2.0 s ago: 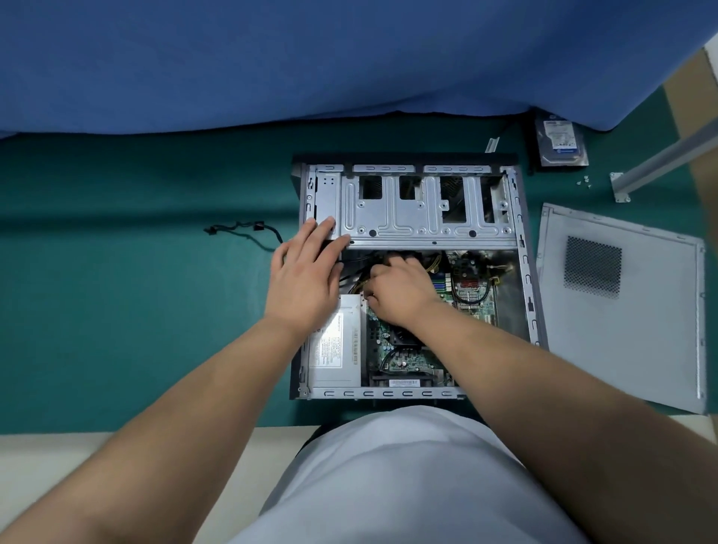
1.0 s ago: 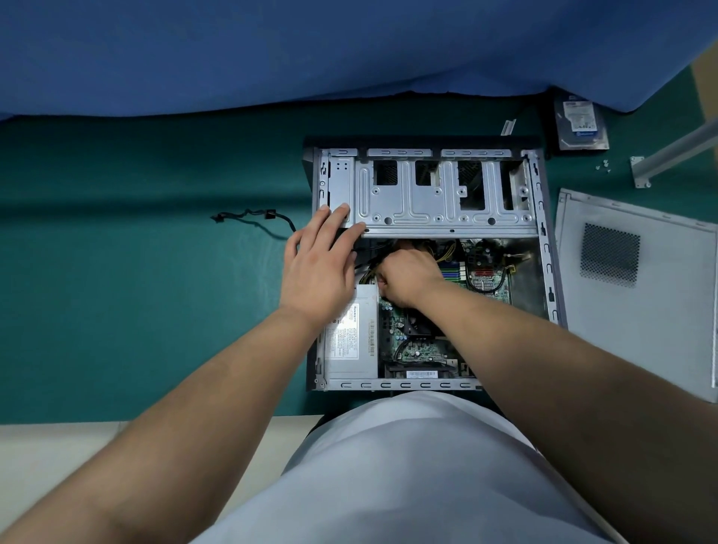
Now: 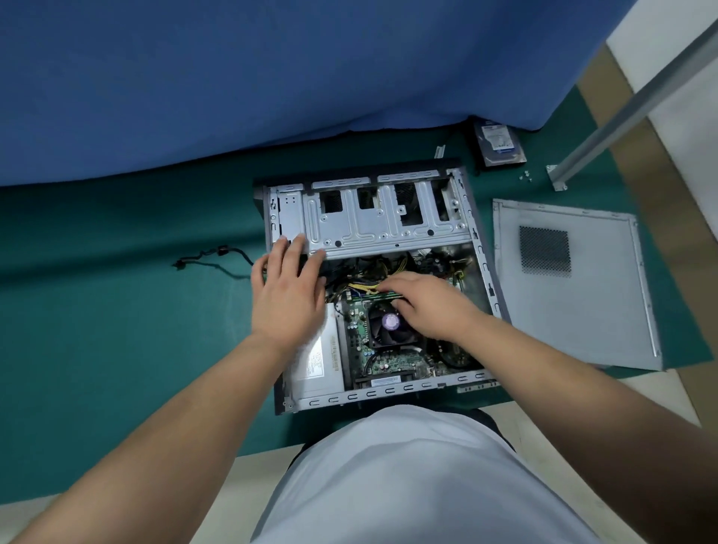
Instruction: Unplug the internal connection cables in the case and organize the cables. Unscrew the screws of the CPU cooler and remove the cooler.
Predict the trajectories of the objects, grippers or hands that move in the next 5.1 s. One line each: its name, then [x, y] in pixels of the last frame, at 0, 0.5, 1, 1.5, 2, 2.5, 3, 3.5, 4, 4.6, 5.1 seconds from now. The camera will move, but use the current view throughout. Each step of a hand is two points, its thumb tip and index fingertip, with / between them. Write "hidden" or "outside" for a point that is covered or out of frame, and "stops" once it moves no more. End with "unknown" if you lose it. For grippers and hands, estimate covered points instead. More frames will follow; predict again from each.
yellow and green screwdriver: hidden [485, 247] [484, 246] [479, 229] [452, 264] [473, 269] [462, 278] [439, 292] [435, 292] [428, 292] [440, 286]
left hand: [322, 278]/[321, 252] [378, 270]/[384, 233] [380, 281]/[387, 232] [389, 228]/[383, 208] [386, 299]/[390, 294] [402, 338]/[397, 289] [396, 336]/[394, 285] stops
right hand: [400, 297]/[381, 282] [505, 275]/[508, 264] [491, 274]/[490, 273] [497, 260]/[489, 245] [480, 249]/[480, 234] [478, 256]/[497, 239] [467, 267]/[482, 247] [457, 293]/[439, 284] [432, 274]/[442, 256] [414, 269]/[447, 263] [425, 240]/[447, 267]

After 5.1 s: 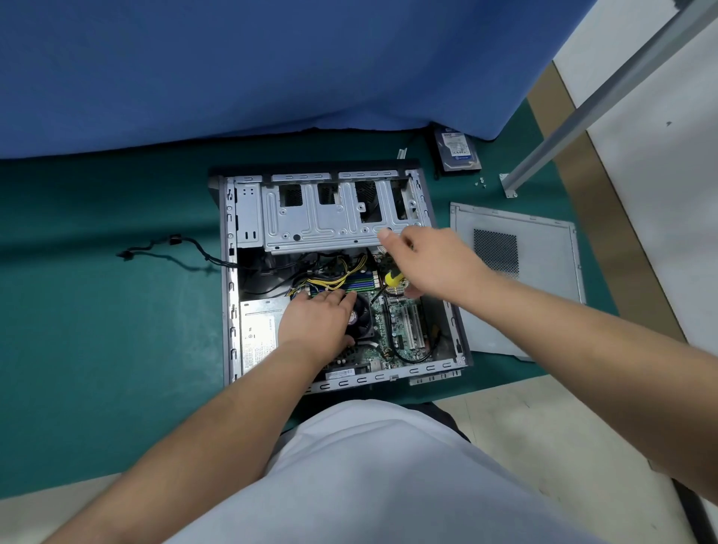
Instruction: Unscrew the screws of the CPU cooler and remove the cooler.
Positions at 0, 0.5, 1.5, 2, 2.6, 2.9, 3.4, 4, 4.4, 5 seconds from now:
yellow and green screwdriver: [393, 279] [396, 288] [387, 289] [386, 286] [389, 277] [387, 268] [389, 279] [376, 280] [383, 286] [391, 268]
right hand: [380, 234]/[401, 262] [400, 284]/[390, 283] [389, 280]/[400, 265] [383, 279]/[392, 258] [379, 248]/[411, 240] [373, 264]/[397, 249] [373, 249]/[404, 235] [371, 288]/[370, 267] [383, 279]/[382, 263] [365, 264]/[398, 248]

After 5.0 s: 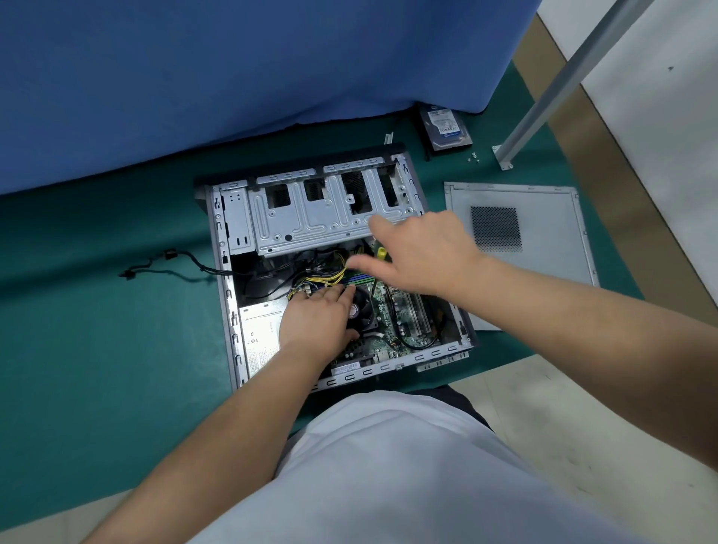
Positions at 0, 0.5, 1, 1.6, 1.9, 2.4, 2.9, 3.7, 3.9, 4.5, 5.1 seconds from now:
yellow and green screwdriver: [381, 257] [377, 258] [409, 267] [413, 280] [409, 284] [403, 305] [397, 313] [394, 318] [396, 310] [389, 316] [400, 309]
left hand: [358, 324]/[350, 273] [359, 323]/[351, 273] [358, 323]/[351, 273] [358, 324]/[351, 275] [358, 324]/[351, 274] [360, 323]/[353, 273] [361, 326]/[353, 274] [303, 318]/[287, 284] [293, 314]/[283, 285] [294, 322]/[284, 290] [293, 337]/[280, 303]
right hand: [354, 257]/[387, 236] [372, 268]/[377, 248] [420, 244]/[431, 216] [423, 256]/[433, 228] [415, 265]/[425, 238] [400, 316]/[385, 306] [395, 310]/[401, 291] [382, 320]/[381, 296] [376, 285]/[402, 263] [388, 314]/[388, 290] [371, 302]/[400, 284]

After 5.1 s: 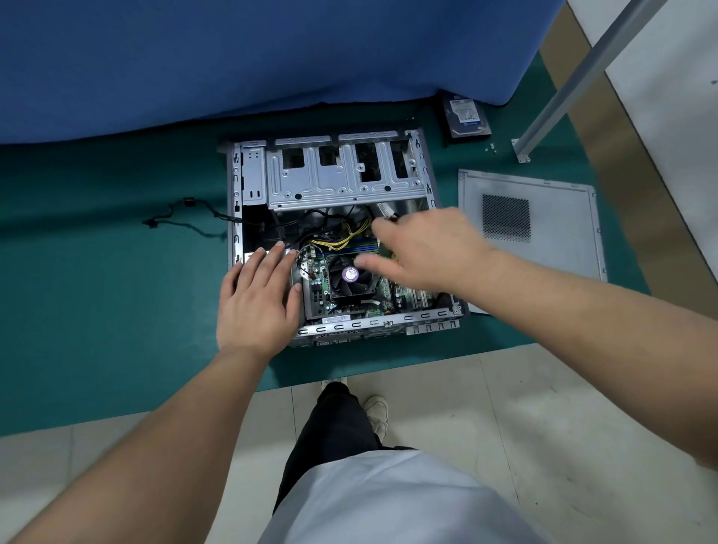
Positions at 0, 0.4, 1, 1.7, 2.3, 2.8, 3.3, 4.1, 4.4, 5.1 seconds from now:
yellow and green screwdriver: [394, 260] [394, 261] [387, 270] [385, 263] [381, 273] [380, 271] [394, 243] [330, 236] [331, 234] [316, 236]
left hand: [292, 283]/[285, 253] [291, 284]/[285, 254] [291, 283]/[286, 253] [291, 284]/[286, 253] [292, 284]/[285, 254] [292, 284]/[287, 254] [284, 271]/[283, 245] stops
right hand: [366, 248]/[397, 239] [372, 253]/[394, 236] [372, 253]/[387, 237] [365, 235]/[398, 223] [374, 271]/[370, 251] [387, 267]/[383, 240] [400, 225]/[408, 199] [336, 222]/[341, 198] [338, 222]/[343, 196] [309, 227]/[320, 213]

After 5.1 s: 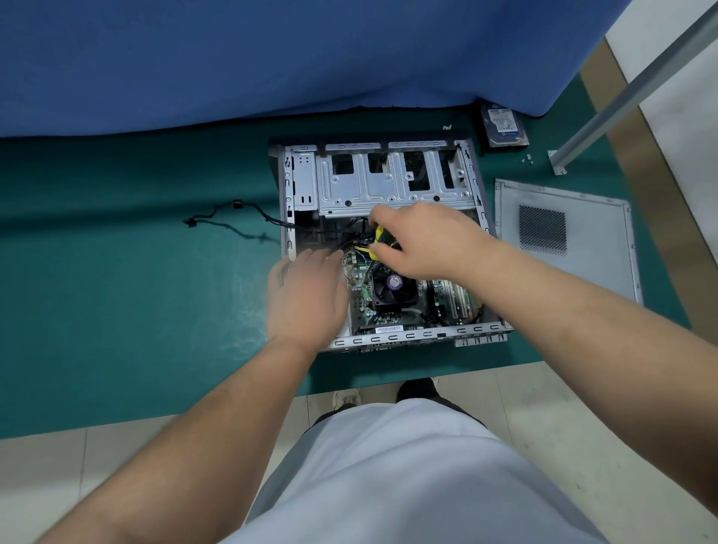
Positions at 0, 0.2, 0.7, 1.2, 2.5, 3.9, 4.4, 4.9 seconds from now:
right hand: [373, 239]/[380, 225] [359, 229]/[381, 217] [353, 227]/[369, 211] [353, 244]/[350, 226] [360, 241]/[367, 220] [357, 219]/[382, 207] [355, 235]/[366, 216] [363, 249]/[360, 231]

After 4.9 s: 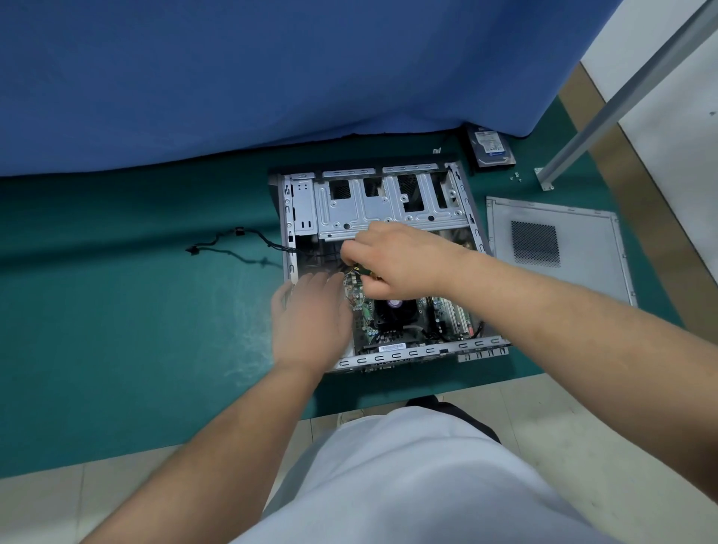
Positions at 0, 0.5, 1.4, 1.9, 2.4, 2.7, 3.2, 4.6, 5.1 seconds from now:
yellow and green screwdriver: [365, 271] [390, 271] [393, 287] [375, 293] [378, 300] [371, 310] hidden hidden [375, 307]
left hand: [338, 299]/[333, 276] [338, 299]/[333, 276] [338, 299]/[333, 275] [338, 299]/[333, 276] [339, 300]/[334, 276] [337, 313]/[333, 284] stops
right hand: [363, 270]/[359, 252] [393, 254]/[391, 232] [396, 273]/[393, 256] [370, 299]/[365, 274] [363, 283]/[380, 264] [357, 294]/[360, 272] [364, 303]/[364, 283] [366, 308]/[365, 289] [367, 296]/[372, 273]

